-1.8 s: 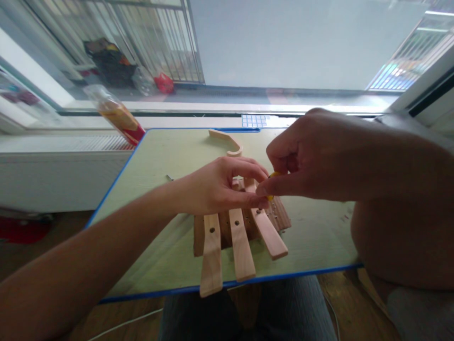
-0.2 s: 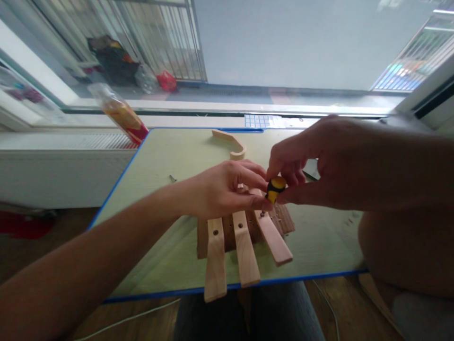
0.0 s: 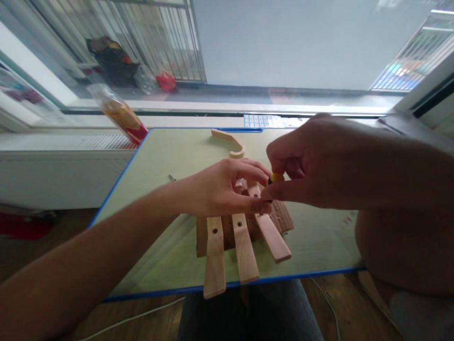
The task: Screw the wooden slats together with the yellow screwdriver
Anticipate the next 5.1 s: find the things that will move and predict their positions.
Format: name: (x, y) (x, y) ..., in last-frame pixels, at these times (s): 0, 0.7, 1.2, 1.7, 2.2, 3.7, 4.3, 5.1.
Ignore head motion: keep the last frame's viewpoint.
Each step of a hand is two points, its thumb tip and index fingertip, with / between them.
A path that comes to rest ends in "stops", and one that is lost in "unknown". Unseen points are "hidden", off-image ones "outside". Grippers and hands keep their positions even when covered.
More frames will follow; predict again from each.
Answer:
yellow and black screwdriver: (274, 185) (281, 186) (284, 178) (355, 158) (326, 158) (334, 215) (309, 209) (310, 204)
hooked wooden slat: (229, 141) (229, 141) (229, 141) (229, 141) (234, 136) (289, 201) (280, 203) (281, 203)
wooden base with three slats: (242, 231) (242, 231) (242, 231) (242, 231) (242, 231) (242, 231) (243, 214) (241, 210)
left hand: (272, 212)/(274, 204) (274, 214)/(276, 202) (273, 206)/(278, 201) (239, 124)/(244, 127) (266, 132)/(261, 142) (197, 162)/(205, 148) (208, 176)/(215, 168) (196, 178)/(203, 162)
right hand: (274, 189)/(297, 188) (286, 188)/(306, 192) (259, 206)/(273, 190) (331, 159)/(332, 178) (313, 162)/(309, 155) (329, 226)/(320, 214) (308, 221)/(294, 209) (304, 231)/(296, 198)

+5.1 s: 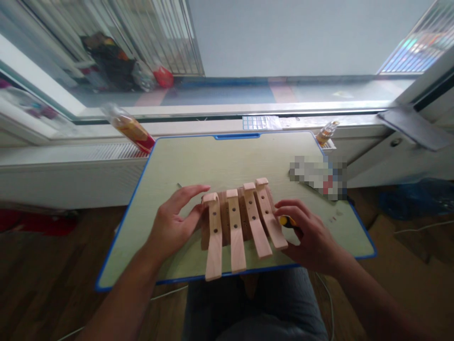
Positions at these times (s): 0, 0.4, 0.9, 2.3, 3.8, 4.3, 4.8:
yellow and black screwdriver: (287, 222) (332, 207) (332, 209) (288, 205) (276, 204) stops
hooked wooden slat: (270, 215) (269, 220) (269, 220) (277, 227) (271, 222) stops
wooden base with three slats: (238, 224) (242, 246) stops
small metal screw: (179, 186) (179, 186) hidden (264, 199) (260, 199) stops
left hand: (204, 204)/(208, 190) (163, 195)/(166, 192) (176, 190)/(176, 191) (274, 231)/(264, 212) (261, 223)/(257, 207) (260, 220)/(256, 206) (259, 218)/(258, 203)
right hand: (282, 240)/(276, 219) (312, 207)/(309, 205) (320, 195)/(318, 204) (272, 209)/(272, 197) (270, 208)/(264, 203) (269, 203)/(266, 203) (268, 202)/(264, 200)

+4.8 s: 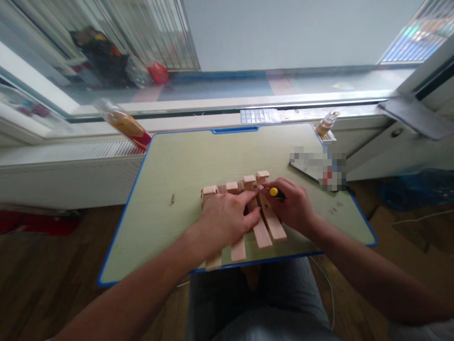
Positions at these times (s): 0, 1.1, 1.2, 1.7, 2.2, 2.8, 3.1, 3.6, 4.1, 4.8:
yellow and black screwdriver: (275, 192) (308, 195) (316, 191) (296, 189) (289, 185) (278, 185) (275, 183) (276, 172) (273, 167) (271, 170)
left hand: (258, 208)/(257, 194) (263, 215)/(259, 199) (264, 217)/(260, 199) (271, 226)/(263, 205) (270, 224)/(263, 205) (272, 226)/(265, 205) (271, 225)/(264, 205) (260, 196)/(253, 187) (273, 182)/(278, 172) (271, 180)/(277, 174)
right hand: (268, 193)/(263, 191) (294, 188)/(300, 194) (300, 184)/(307, 192) (285, 192)/(295, 189) (281, 191)/(288, 182) (283, 191)/(270, 179) (272, 192)/(270, 180) (274, 180)/(277, 172) (259, 168)/(284, 166) (287, 162)/(275, 166)

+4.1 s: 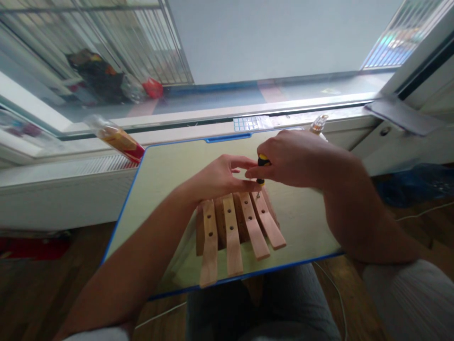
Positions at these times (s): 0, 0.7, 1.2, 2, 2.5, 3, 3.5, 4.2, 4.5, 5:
yellow and black screwdriver: (261, 171) (258, 175) (253, 181) (257, 179) (254, 179) (255, 179) (255, 179) (251, 182) stops
left hand: (261, 187)/(267, 176) (259, 185)/(267, 179) (260, 192)/(259, 181) (262, 188)/(262, 187) (261, 191)/(258, 187) stops
right hand: (246, 173)/(272, 170) (272, 166)/(262, 170) (247, 174)/(263, 173) (266, 174)/(262, 179) (251, 177)/(268, 175) (251, 177)/(269, 174) (249, 178)/(268, 174) (260, 182)/(244, 176) (261, 178)/(254, 183) (248, 180)/(269, 177)

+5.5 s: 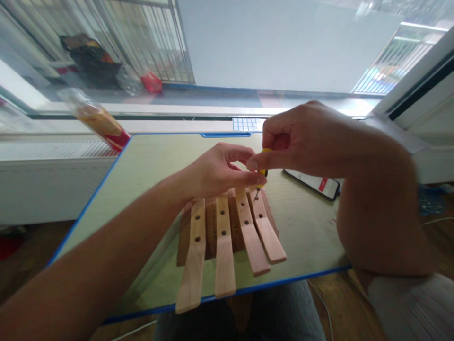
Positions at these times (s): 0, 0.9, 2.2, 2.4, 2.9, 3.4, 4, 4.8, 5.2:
right hand: (254, 161)/(280, 159) (266, 161)/(272, 164) (278, 158)/(276, 162) (266, 162)/(286, 161) (253, 157)/(287, 154) (269, 169)/(259, 164) (262, 160)/(281, 159) (251, 158)/(289, 156) (268, 171)/(257, 164)

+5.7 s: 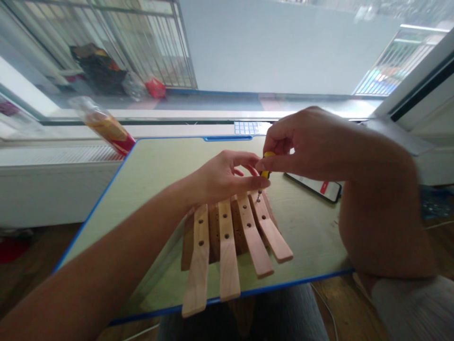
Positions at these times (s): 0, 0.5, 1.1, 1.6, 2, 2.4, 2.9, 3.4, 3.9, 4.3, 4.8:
right hand: (264, 164)/(279, 167) (259, 168)/(277, 166) (277, 166)/(271, 169) (266, 166)/(286, 167) (264, 173)/(274, 165) (277, 164)/(274, 171) (264, 164)/(290, 165) (273, 171)/(266, 169) (265, 167)/(282, 167) (257, 170)/(287, 167) (276, 166)/(266, 171)

